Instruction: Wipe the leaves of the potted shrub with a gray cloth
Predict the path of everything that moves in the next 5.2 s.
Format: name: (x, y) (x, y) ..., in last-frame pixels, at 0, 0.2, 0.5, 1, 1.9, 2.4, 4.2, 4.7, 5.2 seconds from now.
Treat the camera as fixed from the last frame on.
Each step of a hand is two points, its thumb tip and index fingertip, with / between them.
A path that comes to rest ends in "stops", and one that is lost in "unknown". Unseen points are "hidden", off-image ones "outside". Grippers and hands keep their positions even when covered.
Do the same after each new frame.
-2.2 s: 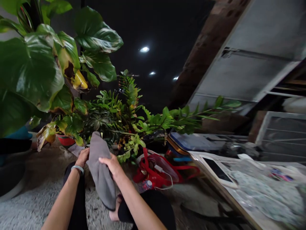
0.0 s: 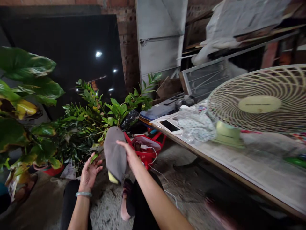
gray cloth with yellow underside: (115, 154) (123, 187) (120, 148) (130, 154) (126, 190) (113, 194) (77, 159) (75, 149) (79, 173)
left hand: (91, 158)/(95, 153) (90, 160)/(94, 156) (95, 160)/(96, 156) (96, 163)/(95, 158) (95, 168)/(93, 160) (92, 169)/(90, 161) (74, 169)/(78, 163) (71, 167)/(78, 163) (68, 169)/(75, 169)
right hand: (118, 144)/(118, 144) (122, 172)/(119, 164) (123, 140)/(123, 141) (132, 144)/(132, 144) (125, 181)/(122, 169) (114, 191)/(109, 175) (77, 156)/(80, 153) (75, 144)/(79, 142) (77, 182)/(77, 175)

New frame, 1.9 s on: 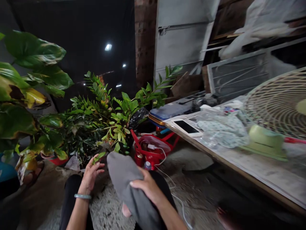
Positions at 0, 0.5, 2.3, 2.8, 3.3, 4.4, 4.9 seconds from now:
gray cloth with yellow underside: (132, 190) (118, 192) (83, 152) (81, 142) (83, 166) (84, 196) (84, 164)
left hand: (100, 163)/(99, 155) (97, 164)/(95, 155) (79, 161)/(83, 156) (76, 159)/(82, 156) (73, 161)/(79, 162) (82, 167)/(80, 175) (67, 159)/(67, 159)
right hand: (132, 180)/(129, 167) (119, 189)/(114, 172) (82, 149)/(86, 147) (81, 137)/(85, 135) (82, 175)/(82, 168) (76, 189)/(82, 179) (82, 148)/(85, 147)

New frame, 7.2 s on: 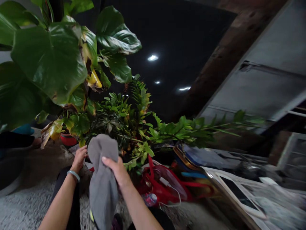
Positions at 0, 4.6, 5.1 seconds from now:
gray cloth with yellow underside: (103, 179) (92, 185) (101, 177)
right hand: (103, 156)/(103, 153) (96, 162)/(96, 162) unknown

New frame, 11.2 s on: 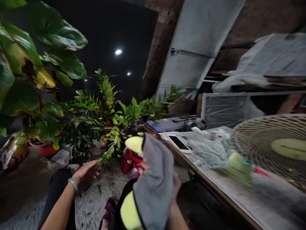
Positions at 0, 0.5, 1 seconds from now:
gray cloth with yellow underside: (151, 181) (136, 188) (127, 195)
left hand: (96, 161)/(100, 162) (88, 155)/(93, 153) (90, 159)/(94, 157)
right hand: (161, 165)/(144, 162) (140, 161)/(137, 161) (128, 169)/(124, 167)

